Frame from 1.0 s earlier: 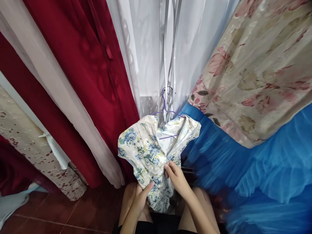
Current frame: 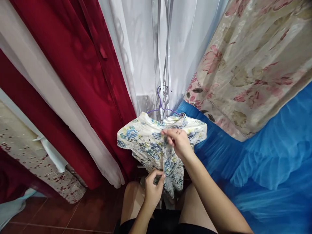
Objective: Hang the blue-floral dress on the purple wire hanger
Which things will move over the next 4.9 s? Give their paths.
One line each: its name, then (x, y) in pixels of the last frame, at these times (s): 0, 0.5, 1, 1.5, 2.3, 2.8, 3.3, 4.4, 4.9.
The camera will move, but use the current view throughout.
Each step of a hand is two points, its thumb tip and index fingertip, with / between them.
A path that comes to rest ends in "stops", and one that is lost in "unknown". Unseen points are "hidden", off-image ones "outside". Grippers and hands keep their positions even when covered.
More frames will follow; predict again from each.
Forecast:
blue-floral dress: (160, 148) (160, 149) (159, 141) (170, 157) (191, 175) (165, 153) (159, 142) (128, 184) (172, 153)
purple wire hanger: (161, 112) (161, 112) (161, 112) (161, 112) (161, 112) (161, 112) (161, 112) (135, 139) (176, 105)
left hand: (164, 174)/(164, 178) (157, 142)/(159, 134) (122, 117)/(124, 119) (148, 139)/(148, 141) (175, 172)/(167, 176) (143, 142)/(141, 144) (131, 112)/(131, 106) (163, 119)/(160, 133) (130, 137)/(142, 134)
right hand: (165, 129)/(168, 139) (167, 127)/(167, 132) (161, 138)/(165, 143) (184, 150)/(184, 157) (203, 150)/(206, 152) (180, 116)/(177, 115) (180, 118)/(177, 118) (175, 140)/(173, 144) (211, 123)/(207, 124)

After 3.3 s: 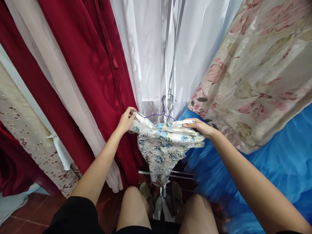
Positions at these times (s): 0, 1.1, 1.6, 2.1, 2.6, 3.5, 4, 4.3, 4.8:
blue-floral dress: (162, 148) (130, 186) (174, 160) (170, 159) (164, 159) (173, 153) (172, 154) (173, 157) (170, 150)
purple wire hanger: (163, 116) (140, 143) (180, 113) (176, 120) stops
left hand: (136, 117)/(137, 112) (167, 126)/(163, 139) (134, 141)/(145, 139) (150, 163)/(148, 161) (151, 168)/(149, 166) (171, 176)/(172, 176) (172, 179)/(175, 181) (171, 143)/(173, 135) (152, 120)/(153, 120)
right hand: (183, 126)/(180, 125) (177, 147)/(175, 151) (214, 133)/(211, 134) (214, 139)/(217, 135) (167, 166)/(168, 174) (171, 174)/(173, 183) (185, 124)/(182, 128) (181, 133)/(180, 138) (172, 140)/(176, 147)

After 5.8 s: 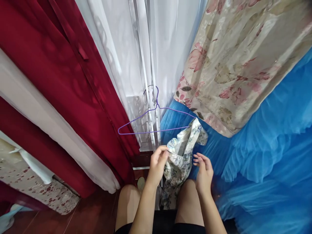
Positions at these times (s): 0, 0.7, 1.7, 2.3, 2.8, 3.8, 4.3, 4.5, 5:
blue-floral dress: (180, 155) (176, 173) (160, 146) (168, 156) (159, 154) hidden hidden hidden (147, 155)
purple wire hanger: (157, 117) (157, 117) (157, 117) (157, 117) (157, 117) hidden hidden hidden (141, 116)
left hand: (168, 151)/(171, 152) (147, 171)/(144, 177) (134, 121)/(136, 123) (130, 123)/(131, 122) (118, 130)/(120, 132) unknown
right hand: (197, 156)/(194, 155) (186, 151)/(182, 148) (188, 123)/(187, 120) (190, 122)/(191, 126) (197, 118)/(186, 124) (224, 208)/(188, 192) (202, 192)/(185, 189) (186, 187)/(173, 188) (156, 163)/(158, 172)

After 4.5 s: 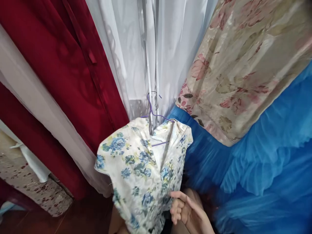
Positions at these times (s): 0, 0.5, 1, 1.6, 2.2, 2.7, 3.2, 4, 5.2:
blue-floral dress: hidden (146, 159) (148, 155) (147, 157) (145, 148) (156, 164) (167, 191) (168, 163) (155, 152)
purple wire hanger: hidden (144, 121) (144, 121) (144, 121) (144, 121) (144, 121) (144, 121) (144, 121) (145, 114)
right hand: (185, 195)/(171, 196) (155, 168)/(156, 179) (149, 179)/(149, 191) (151, 126)/(148, 133) (148, 151)/(152, 161) (173, 165)/(171, 173) (173, 176)/(166, 178) (177, 120)/(179, 120) (184, 118)/(185, 123)

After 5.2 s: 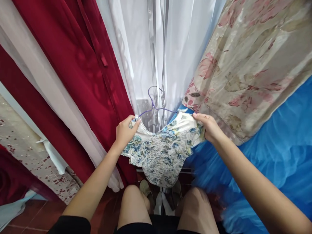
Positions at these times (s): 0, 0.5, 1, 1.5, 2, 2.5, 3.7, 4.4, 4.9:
blue-floral dress: (163, 148) (133, 199) (168, 159) (165, 156) (162, 154) (168, 150) (168, 154) (176, 151) (185, 181)
purple wire hanger: (155, 112) (123, 143) (176, 114) (167, 118) stops
left hand: (138, 120)/(136, 121) (145, 122)/(148, 137) (136, 136)/(149, 139) (150, 163)/(147, 159) (154, 167)/(151, 161) (159, 172)/(157, 166) (169, 130)/(170, 131) (142, 142)/(143, 144) (188, 162)/(189, 154)
right hand: (192, 116)/(192, 121) (166, 150)/(161, 138) (213, 136)/(212, 137) (208, 136)/(208, 134) (163, 162)/(164, 170) (171, 168)/(173, 177) (171, 133)/(173, 137) (185, 153)/(184, 156) (196, 158)/(183, 161)

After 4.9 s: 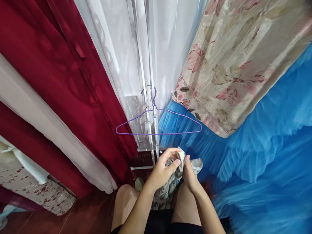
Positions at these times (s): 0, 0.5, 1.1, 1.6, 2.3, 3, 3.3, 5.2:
blue-floral dress: (175, 179) (167, 187) (149, 156) (149, 151) (156, 154) (161, 151) (156, 158) (141, 157)
left hand: (177, 160)/(178, 152) (164, 180)/(168, 171) (120, 129)/(122, 127) (118, 127)/(121, 125) (138, 116)/(139, 115) (117, 126)/(120, 127) (112, 133)/(117, 132) unknown
right hand: (186, 155)/(173, 158) (170, 192)/(172, 189) (174, 133)/(171, 122) (169, 136)/(168, 134) (187, 142)/(185, 128) unknown

